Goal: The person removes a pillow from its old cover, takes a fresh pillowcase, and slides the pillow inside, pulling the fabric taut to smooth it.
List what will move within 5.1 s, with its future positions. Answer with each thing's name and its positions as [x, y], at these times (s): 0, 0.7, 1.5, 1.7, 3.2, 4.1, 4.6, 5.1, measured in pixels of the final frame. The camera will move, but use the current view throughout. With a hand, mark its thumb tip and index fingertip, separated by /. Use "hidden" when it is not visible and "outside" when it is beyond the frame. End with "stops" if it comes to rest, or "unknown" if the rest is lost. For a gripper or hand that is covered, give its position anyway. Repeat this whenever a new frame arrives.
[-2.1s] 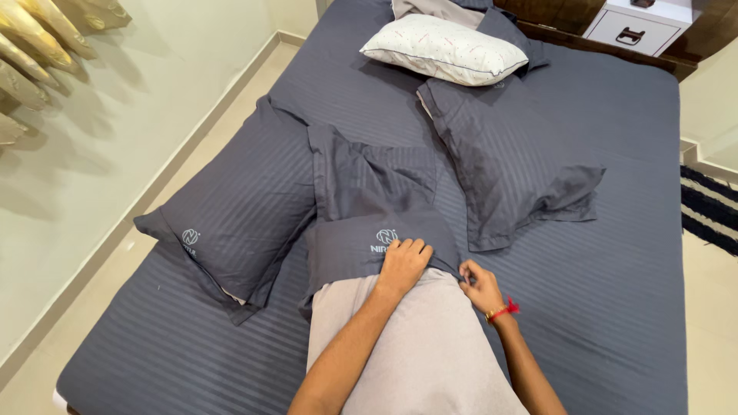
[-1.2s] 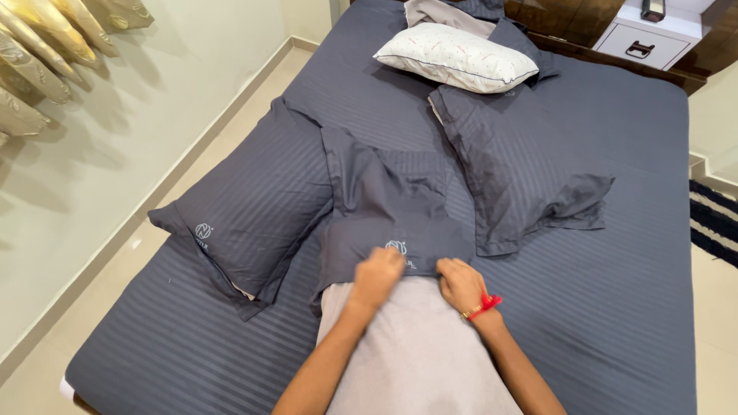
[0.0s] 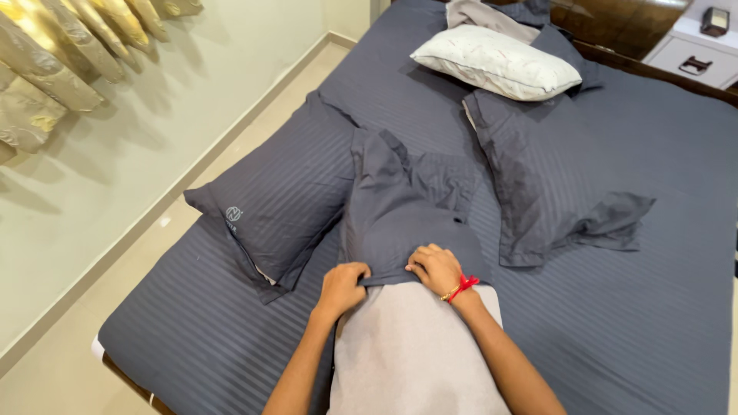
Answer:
dark grey striped pillowcase: [409, 217] [406, 216] [401, 223] [401, 223] [411, 229] stops
pale beige pillow: [415, 346] [407, 341] [408, 345] [405, 349] [423, 350] [433, 353] [429, 348] [414, 346]
left hand: [360, 287]/[368, 276] [360, 267]/[358, 266] [353, 282]/[353, 286] [361, 262]/[354, 255] [395, 268]/[393, 267] [439, 270]/[431, 254] [431, 276]/[424, 271] [370, 262]/[370, 261]
right hand: [406, 266]/[413, 264] [374, 253]/[378, 251] [381, 259]/[387, 260] [386, 256]/[386, 258] [463, 269]/[465, 264] [484, 281]/[481, 290] [453, 274]/[455, 275] [404, 268]/[408, 251]

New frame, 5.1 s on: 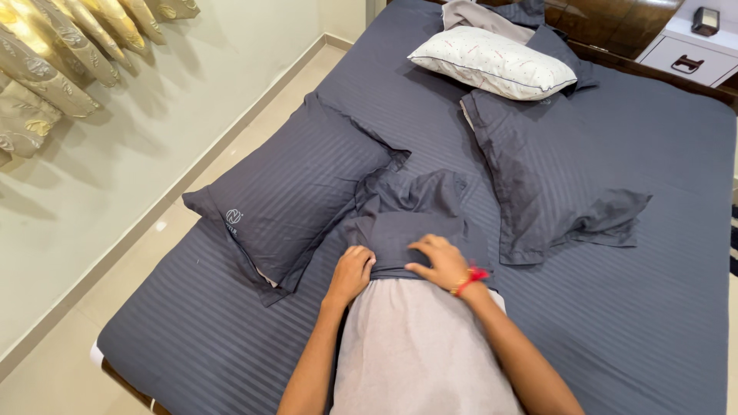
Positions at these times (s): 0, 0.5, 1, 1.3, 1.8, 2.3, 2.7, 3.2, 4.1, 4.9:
pale beige pillow: [417, 344] [418, 345] [414, 344] [428, 340] [432, 342] [437, 336] [428, 335] [428, 338] [415, 332] [413, 331]
left hand: [374, 260]/[373, 259] [365, 267]/[362, 261] [371, 252]/[364, 254] [420, 247]/[415, 234] [426, 240]/[411, 220] [438, 229]/[410, 224] [423, 219]/[395, 212] [418, 223]/[398, 212] [380, 248]/[378, 246] [359, 252]/[357, 246]
right hand: [408, 266]/[411, 249] [394, 275]/[400, 272] [393, 274]/[398, 274] [446, 266]/[449, 253] [473, 268]/[474, 273] [481, 262]/[481, 264] [481, 279]/[483, 282] [480, 284]/[480, 286] [405, 251]/[409, 243] [388, 256]/[392, 255]

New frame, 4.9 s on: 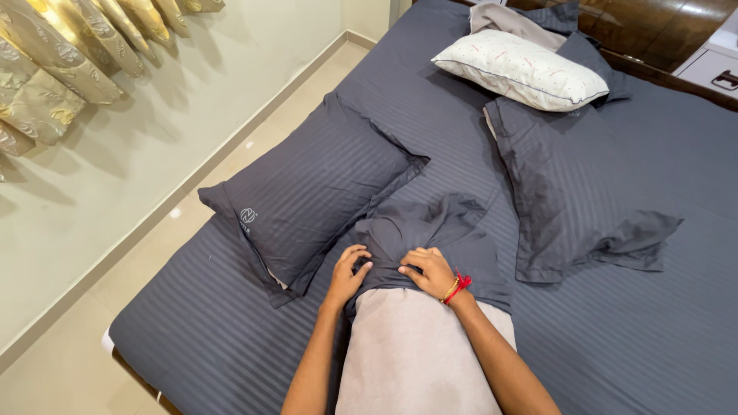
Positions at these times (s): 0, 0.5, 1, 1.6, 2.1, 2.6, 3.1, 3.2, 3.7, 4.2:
dark grey striped pillowcase: [429, 244] [428, 245] [439, 243] [433, 244] [411, 228] [410, 235] stops
pale beige pillow: [421, 348] [416, 351] [419, 350] [420, 353] [422, 328] [423, 338] [423, 337] [423, 339] [417, 337] [423, 341]
left hand: [370, 263]/[369, 256] [371, 277]/[365, 267] [401, 231]/[379, 234] [391, 223]/[383, 224] [401, 235]/[380, 212] [431, 280]/[431, 272] [474, 346]/[457, 274] [471, 334]/[453, 268] [433, 272]/[437, 271] [433, 277]/[434, 274]
right hand: [400, 270]/[404, 268] [398, 261]/[399, 253] [388, 264]/[388, 264] [399, 293]/[401, 287] [457, 270]/[459, 259] [479, 284]/[482, 276] [476, 276]/[481, 271] [480, 276]/[482, 268] [479, 319]/[488, 313] [457, 301]/[458, 285]

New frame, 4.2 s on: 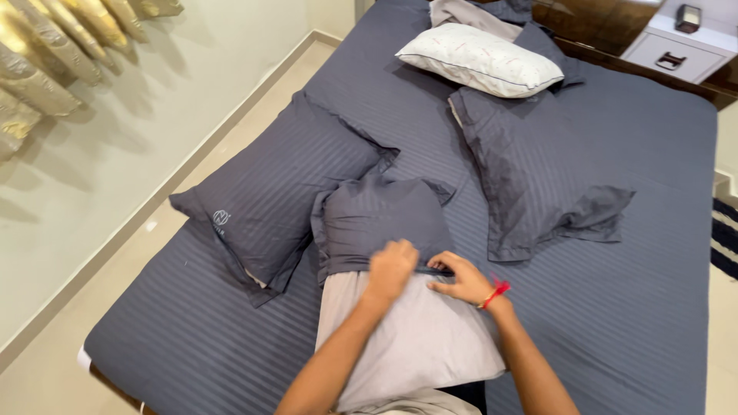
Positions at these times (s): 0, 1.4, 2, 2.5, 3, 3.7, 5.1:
dark grey striped pillowcase: [383, 225] [368, 196] [382, 190] [408, 202] [397, 204] [375, 219] [382, 224]
pale beige pillow: [404, 323] [357, 288] [391, 286] [417, 298] [408, 304] [412, 327] [413, 334]
left hand: [410, 262]/[411, 258] [434, 265]/[437, 263] [350, 213]/[346, 211] [367, 234]/[366, 219] [366, 248]/[368, 240] [360, 284]/[361, 276] [353, 258]/[346, 243]
right hand: [434, 283]/[434, 267] [444, 265]/[446, 243] [449, 228]/[452, 223] [503, 244]/[498, 254] [438, 256]/[443, 254] [430, 254]/[436, 229] [394, 250]/[401, 254]

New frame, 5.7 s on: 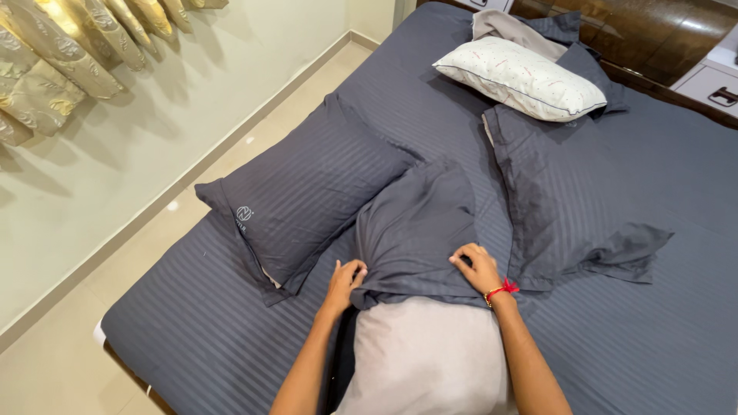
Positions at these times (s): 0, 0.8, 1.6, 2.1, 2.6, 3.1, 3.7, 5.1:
dark grey striped pillowcase: [420, 236] [422, 237] [416, 246] [427, 251] [427, 252] [421, 253] stops
pale beige pillow: [427, 346] [431, 345] [430, 352] [431, 360] [421, 358] [417, 361] [412, 354] [415, 351]
left hand: [363, 268]/[362, 268] [411, 252]/[392, 246] [440, 267]/[427, 248] [440, 269]/[425, 251] [379, 254]/[375, 254] [374, 259]/[373, 250] [358, 257]/[358, 252] [371, 257]/[371, 254]
right hand: [451, 259]/[456, 256] [470, 260]/[471, 263] [483, 285]/[481, 274] [493, 294]/[491, 291] [451, 273]/[455, 272] [400, 271]/[406, 267] [391, 265]/[391, 265] [390, 256]/[393, 256]

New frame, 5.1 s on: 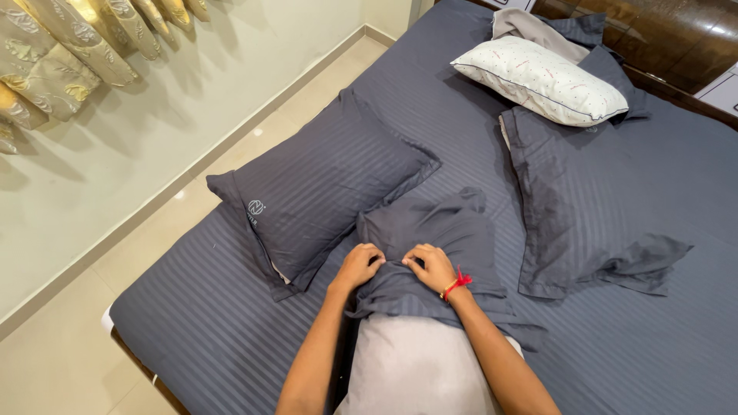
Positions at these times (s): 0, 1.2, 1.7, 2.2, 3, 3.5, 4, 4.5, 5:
dark grey striped pillowcase: [429, 259] [432, 251] [438, 263] [435, 265] [429, 257] [413, 211] [418, 162] [430, 214] [442, 219]
pale beige pillow: [424, 360] [430, 363] [434, 368] [433, 370] [440, 362] [393, 317] [418, 282] [437, 320] [441, 326]
left hand: [384, 261]/[383, 257] [422, 263]/[417, 250] [413, 257]/[403, 263] [413, 257]/[401, 261] [485, 269]/[446, 242] [411, 225]/[392, 213] [375, 192]/[387, 193] [373, 242]/[364, 229] [413, 263]/[413, 253]
right hand: [404, 261]/[407, 262] [448, 262]/[451, 256] [480, 268]/[481, 267] [486, 271]/[488, 281] [490, 270]/[487, 260] [447, 241]/[438, 231] [460, 234]/[446, 232] [476, 269]/[483, 251] [473, 285]/[483, 292]

